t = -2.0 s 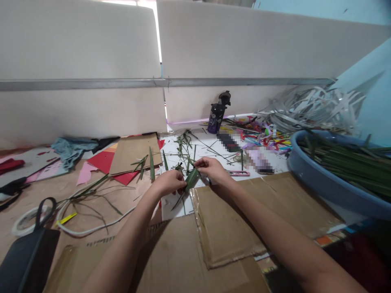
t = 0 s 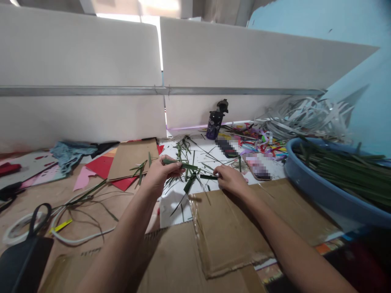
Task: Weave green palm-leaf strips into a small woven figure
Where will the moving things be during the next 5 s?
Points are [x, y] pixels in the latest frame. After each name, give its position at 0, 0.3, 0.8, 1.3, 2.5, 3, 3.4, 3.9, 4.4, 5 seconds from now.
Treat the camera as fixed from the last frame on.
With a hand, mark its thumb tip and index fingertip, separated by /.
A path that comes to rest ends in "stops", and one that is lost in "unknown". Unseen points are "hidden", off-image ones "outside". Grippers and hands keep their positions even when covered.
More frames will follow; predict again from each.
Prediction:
short wide palm-leaf piece: [182, 165] [188, 165] [184, 161] [190, 161] [201, 167] [193, 169] [190, 173] [192, 182] [196, 178] [195, 181]
small pink-handled snips: hidden hidden [230, 177] [236, 163] [222, 168] [214, 177] [207, 173] [199, 172] [208, 166] [206, 167]
left hand: [184, 164]/[175, 163] [187, 165]/[175, 165] [183, 160]/[172, 161] [190, 164]/[178, 167] [194, 162]/[193, 174] [197, 169]/[193, 175] [190, 184]/[186, 185] [193, 195]/[187, 195] [195, 188]/[191, 191] [190, 190]/[191, 190]
right hand: [222, 178]/[214, 175] [225, 172]/[220, 170] [238, 180]/[229, 177] [236, 166]/[232, 166] [214, 168]/[213, 169] [204, 179]/[203, 178] [201, 178]/[202, 180] [190, 179]/[193, 177] [198, 171]/[201, 171] [198, 174]/[200, 172]

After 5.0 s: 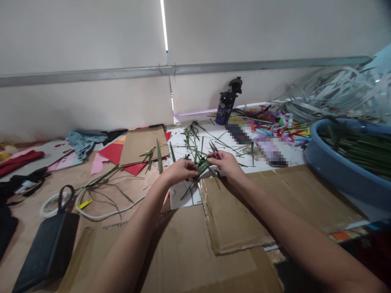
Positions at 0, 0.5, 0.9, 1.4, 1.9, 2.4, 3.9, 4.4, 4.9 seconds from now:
short wide palm-leaf piece: [203, 166] [203, 166] [210, 161] [219, 174] [200, 157] [207, 161] [205, 166] [200, 163] [199, 166]
small pink-handled snips: [215, 152] [214, 151] [224, 146] [219, 149] [223, 148] [219, 153] [218, 154] [213, 163] [212, 165]
left hand: [198, 175]/[200, 175] [198, 176]/[199, 175] [203, 165]/[214, 163] [218, 172]/[224, 171] [205, 150]/[201, 154] [211, 156]/[206, 160] [205, 166]/[210, 165] [205, 165]/[204, 163] [199, 173]/[202, 158]
right hand: [206, 160]/[208, 158] [205, 159]/[208, 157] [211, 154]/[211, 151] [208, 158]/[206, 156] [222, 143]/[213, 152] [220, 145]/[218, 161] [208, 166]/[213, 165] [202, 173]/[204, 171] [205, 174]/[211, 177]

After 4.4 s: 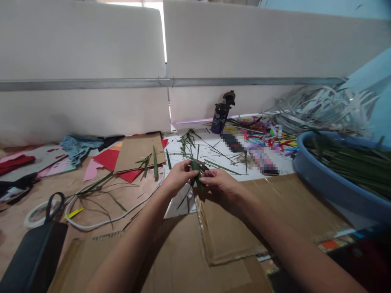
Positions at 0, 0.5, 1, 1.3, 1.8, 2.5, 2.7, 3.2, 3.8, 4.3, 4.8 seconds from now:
woven palm-leaf figure: [195, 178] [195, 178] [189, 186] [190, 185] [191, 183] [200, 182] [197, 181] [195, 178] [199, 179] [201, 181] [202, 184]
short wide palm-leaf piece: [196, 171] [195, 173] [194, 175] [194, 175] [195, 174] [202, 169] [201, 169] [201, 165] [204, 164] [205, 165] [207, 168]
small pink-handled snips: [208, 171] [207, 173] [216, 168] [220, 169] [226, 172] [237, 175] hidden hidden hidden hidden hidden
left hand: [200, 173]/[200, 171] [195, 181]/[198, 166] [191, 181]/[194, 171] [190, 181]/[190, 176] [194, 177]/[193, 172] [204, 172]/[201, 170] [204, 171]/[199, 169] [203, 168]/[198, 166] [207, 168]/[199, 166] [209, 170]/[202, 167] [211, 174]/[204, 171]
right hand: [198, 181]/[200, 179] [200, 182]/[206, 185] [211, 172]/[216, 176] [221, 172]/[219, 172] [207, 173]/[205, 174] [202, 172]/[209, 175] [209, 170]/[209, 173] [227, 169]/[222, 167] [212, 162]/[212, 172] stops

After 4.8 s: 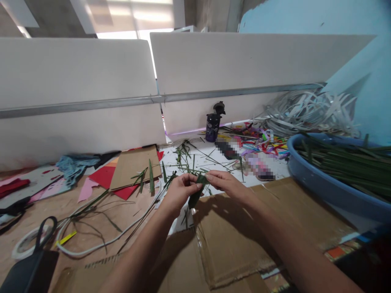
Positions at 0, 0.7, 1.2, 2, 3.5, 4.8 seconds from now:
woven palm-leaf figure: [194, 198] [194, 198] [194, 199] [192, 189] [210, 183] [209, 201]
short wide palm-leaf piece: [201, 180] [201, 179] [201, 181] [197, 185] [212, 175] [212, 184]
left hand: [205, 186]/[198, 184] [205, 186]/[198, 184] [205, 188]/[198, 185] [198, 178]/[191, 178] [204, 163]/[193, 170] [196, 186]/[190, 187]
right hand: [204, 175]/[209, 185] [203, 175]/[210, 187] [202, 177]/[206, 187] [215, 171]/[214, 168] [210, 177]/[211, 177] [217, 186]/[212, 180]

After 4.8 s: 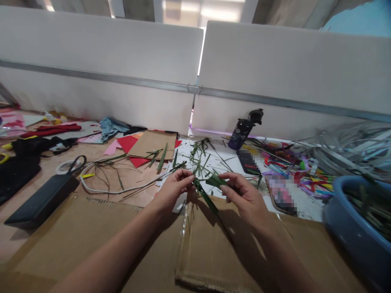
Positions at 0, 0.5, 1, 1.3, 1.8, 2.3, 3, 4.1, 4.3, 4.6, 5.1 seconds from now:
woven palm-leaf figure: [205, 195] [211, 195] [210, 195] [209, 191] [208, 191] [208, 192] [208, 191] [207, 188] stops
short wide palm-leaf piece: [216, 181] [222, 191] [221, 194] [222, 196] [222, 198] [222, 199] [221, 199] [216, 183] [215, 182] [221, 182] [220, 182]
left hand: [198, 176]/[192, 177] [203, 179]/[195, 180] [205, 181]/[196, 181] [206, 181]/[197, 183] [205, 183]/[197, 184] [207, 183]/[199, 185] [207, 183]/[199, 185] [208, 187]/[200, 184] [209, 188]/[200, 184] [208, 187]/[199, 184] [210, 188]/[203, 186]
right hand: [220, 185]/[217, 179] [214, 190]/[209, 187] [212, 191]/[206, 190] [213, 193]/[205, 187] [212, 192]/[204, 190] [213, 194]/[205, 195] [213, 194]/[207, 197] [214, 194]/[205, 188] [215, 194]/[206, 188] [214, 196]/[206, 190] [216, 196]/[206, 193]

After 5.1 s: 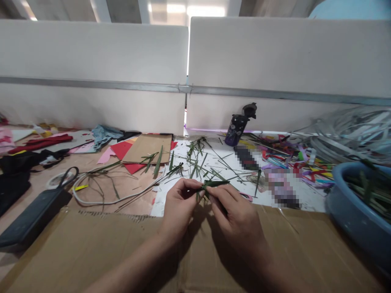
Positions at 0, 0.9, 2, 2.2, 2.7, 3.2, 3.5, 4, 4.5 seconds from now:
woven palm-leaf figure: [206, 189] [206, 195] [208, 191] [208, 191] [208, 192] [209, 194] [208, 193] [209, 194] [210, 196]
short wide palm-leaf piece: [218, 183] hidden [222, 197] [222, 198] [224, 197] hidden hidden hidden hidden
right hand: [214, 198]/[204, 195] [214, 197]/[207, 199] [211, 195]/[206, 195] [210, 195]/[204, 194] [210, 192]/[207, 194] [209, 190]/[209, 189] [208, 193]/[211, 190] [210, 193]/[212, 189] [208, 195]/[212, 194]

